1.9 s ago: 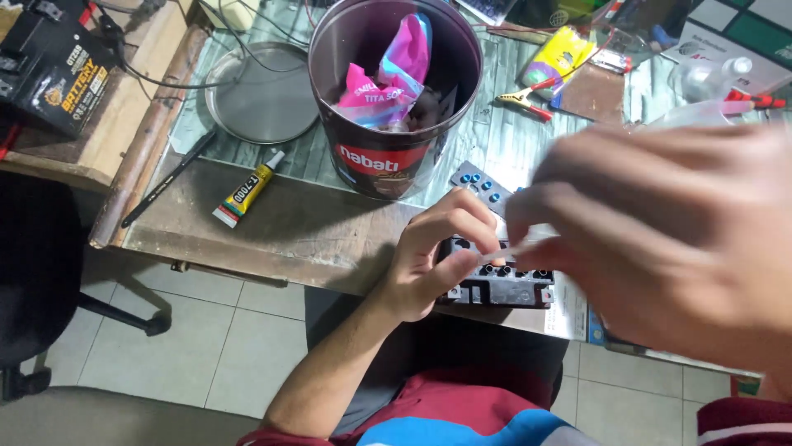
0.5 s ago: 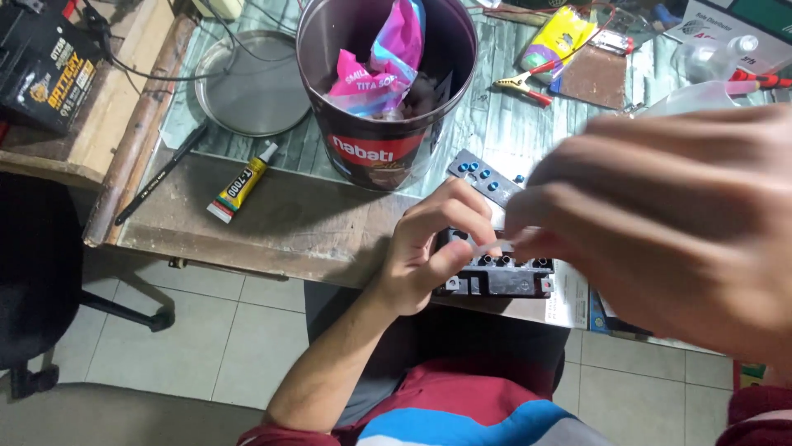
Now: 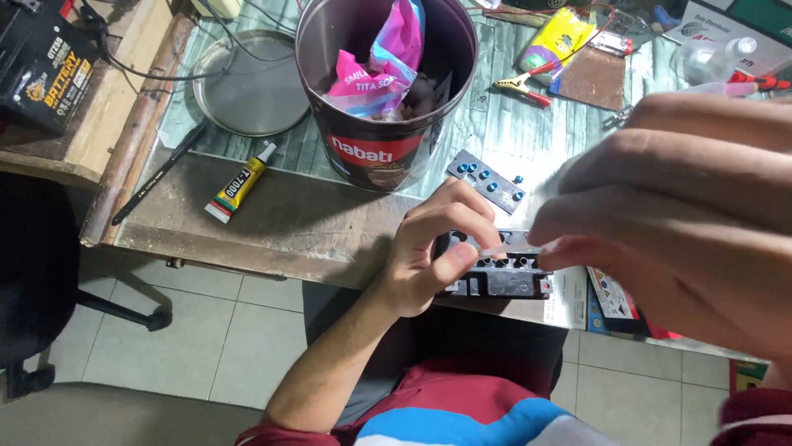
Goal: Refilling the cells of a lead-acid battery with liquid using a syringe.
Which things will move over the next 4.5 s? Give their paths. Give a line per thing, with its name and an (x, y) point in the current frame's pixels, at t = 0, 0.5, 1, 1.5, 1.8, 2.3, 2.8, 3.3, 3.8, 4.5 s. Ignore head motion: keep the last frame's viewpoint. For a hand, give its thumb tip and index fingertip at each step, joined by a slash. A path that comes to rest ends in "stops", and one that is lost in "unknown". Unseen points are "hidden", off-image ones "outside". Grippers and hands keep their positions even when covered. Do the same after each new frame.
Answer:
small clear plastic syringe: (497, 250) (497, 252) (499, 251) (507, 252) (499, 254) (502, 247) (596, 203) outside outside (386, 41)
left hand: (473, 246)/(492, 250) (473, 251)/(495, 252) (473, 251)/(494, 255) (478, 248)/(495, 253) (479, 248)/(495, 254) (474, 249)/(493, 246) (397, 238)/(431, 201) (406, 222)/(422, 211) (406, 220)/(414, 214) (405, 226)/(413, 220)

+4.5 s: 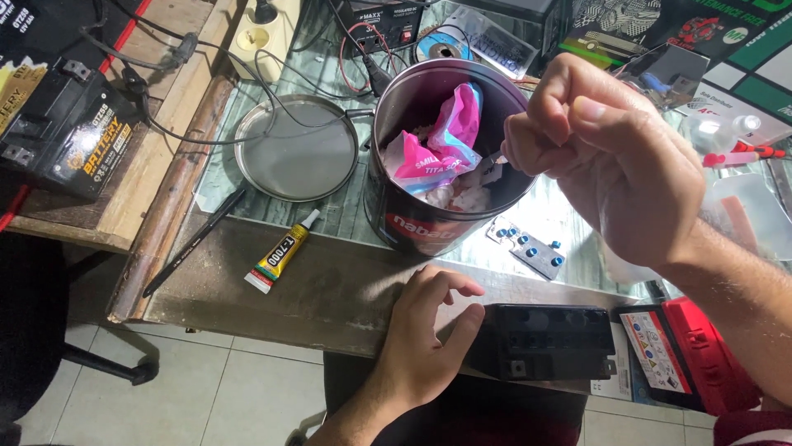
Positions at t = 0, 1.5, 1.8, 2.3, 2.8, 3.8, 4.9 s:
small clear plastic syringe: (507, 156) (558, 122) (580, 124) (584, 134) (583, 123) (528, 155) (535, 152)
right hand: (583, 112)/(571, 138) (580, 114)/(544, 125) (623, 121)/(574, 123) (624, 114)/(569, 119) (631, 109)/(552, 109) (632, 108)/(603, 121) (664, 105)/(614, 116)

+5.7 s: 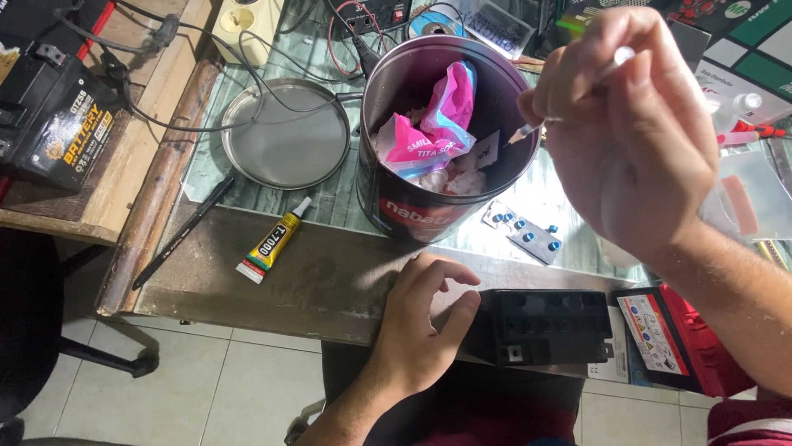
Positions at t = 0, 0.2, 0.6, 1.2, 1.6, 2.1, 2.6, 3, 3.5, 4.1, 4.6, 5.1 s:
small clear plastic syringe: (549, 115) (544, 125) (543, 115) (520, 130) (518, 126) (513, 127) (532, 114) (523, 125) (524, 125) (730, 339) (673, 329) (644, 311)
small black battery with open cells: (544, 326) (544, 326) (544, 326) (544, 326) (544, 326) (544, 326) (544, 326) (544, 326) (544, 326) (549, 327) (573, 323) (570, 316)
left hand: (472, 298)/(476, 290) (473, 297)/(476, 289) (471, 297)/(476, 290) (472, 298)/(475, 290) (473, 298)/(476, 290) (472, 298)/(475, 291) (473, 298)/(476, 290) (472, 297)/(477, 290) (473, 298)/(477, 289) (532, 384)/(515, 289) (543, 361)/(526, 272) (539, 354)/(532, 265)
right hand: (631, 73)/(595, 79) (700, 64)/(606, 83) (616, 86)/(585, 83) (604, 86)/(567, 89) (612, 101)/(597, 96) (610, 90)/(584, 90) (654, 55)/(576, 60) (614, 87)/(603, 87) (618, 74)/(606, 82) outside/(753, 319) (727, 342)/(709, 311) (667, 311)/(642, 286)

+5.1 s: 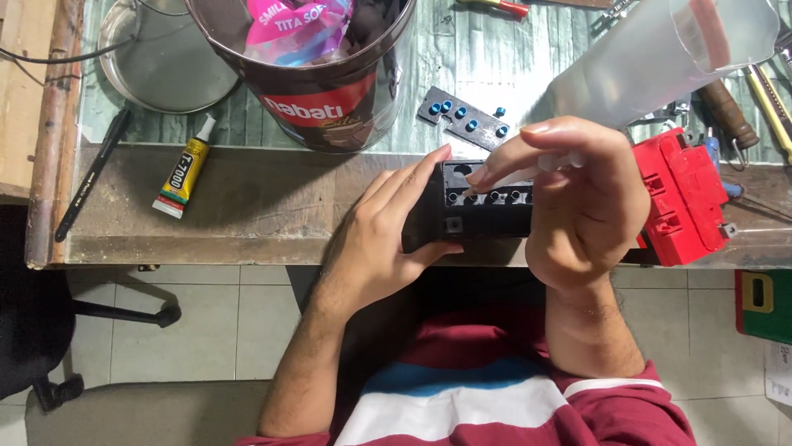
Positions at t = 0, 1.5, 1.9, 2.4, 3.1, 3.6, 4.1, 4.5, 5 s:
small black battery with open cells: (493, 199) (504, 226) stops
left hand: (463, 246)/(443, 148) (471, 169)/(511, 155) (490, 160)/(501, 173) (474, 155)/(503, 164) (484, 143)/(510, 153) (484, 127)/(496, 146) (498, 127)/(494, 148) (505, 128)/(521, 149) (493, 108)/(543, 138)
right hand: (557, 162)/(533, 139) (476, 169)/(485, 187) (482, 166)/(497, 201) (485, 198)/(495, 169) (490, 175)/(507, 170) (493, 184)/(516, 178) (498, 180)/(534, 177) (501, 176)/(551, 180) (504, 181)/(501, 158)

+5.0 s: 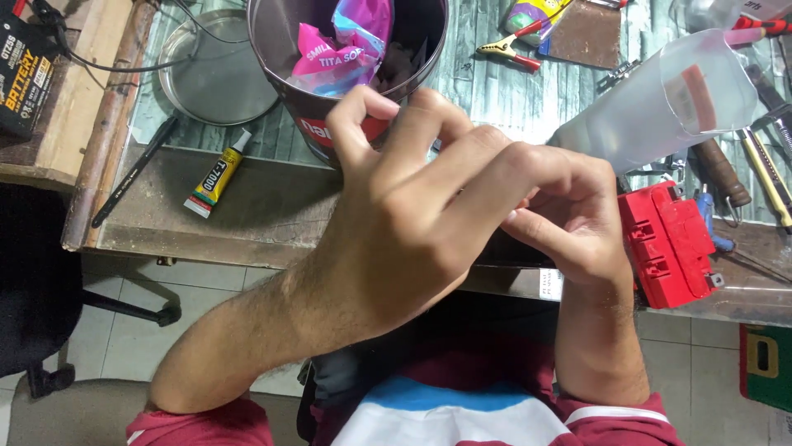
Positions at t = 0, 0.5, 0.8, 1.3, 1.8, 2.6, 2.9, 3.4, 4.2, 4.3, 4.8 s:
left hand: (491, 149)/(530, 176) (482, 151)/(524, 179) (485, 165)/(540, 182) (459, 152)/(556, 159) (513, 152)/(581, 124) (449, 173)/(560, 151) (470, 182)/(533, 138) (484, 183)/(491, 133) (519, 182)/(541, 113) (514, 182)/(543, 111) (550, 189)/(572, 139)
right hand: (502, 212)/(502, 191) (486, 214)/(521, 208) (492, 218)/(543, 222) (489, 210)/(524, 215) (496, 213)/(512, 206) (496, 216)/(511, 214) (490, 214)/(531, 215) (488, 213)/(529, 218) (497, 212)/(545, 218) (494, 215)/(540, 220) (502, 218)/(510, 209)

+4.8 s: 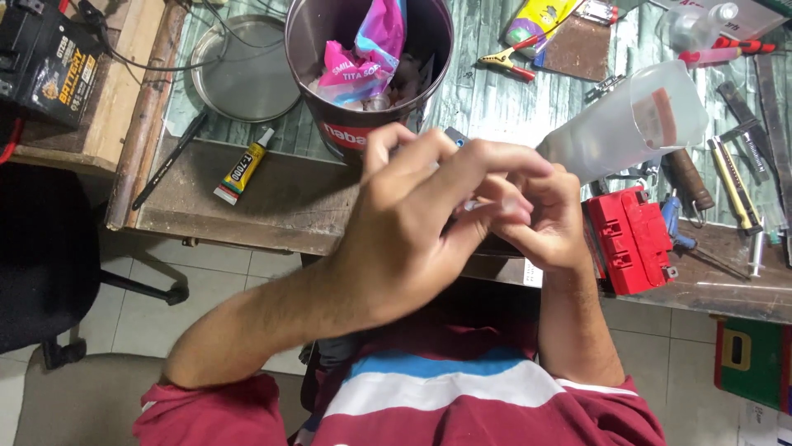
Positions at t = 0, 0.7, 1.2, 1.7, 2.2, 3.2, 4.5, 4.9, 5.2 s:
small clear plastic syringe: (505, 207) (484, 197) (483, 199) (483, 195) (429, 158) (261, 28) hidden hidden hidden
small black battery with open cells: (495, 244) (495, 244) (495, 244) (495, 244) (495, 244) (495, 244) (495, 244) (495, 244) (441, 184)
left hand: (520, 196)/(534, 164) (462, 189)/(480, 202) (503, 207)/(497, 180) (498, 215)/(501, 167) (448, 182)/(475, 186) (148, 6)/(288, 83) (300, 44)/(316, 65) (299, 45)/(306, 32) (277, 26)/(333, 36)
right hand: (491, 214)/(498, 207) (480, 204)/(489, 202) (488, 205)/(493, 202) (486, 201)/(496, 202) (581, 191)/(579, 181) (497, 210)/(494, 199) (492, 203)/(490, 196) (493, 203)/(490, 198) (508, 229)/(505, 219)

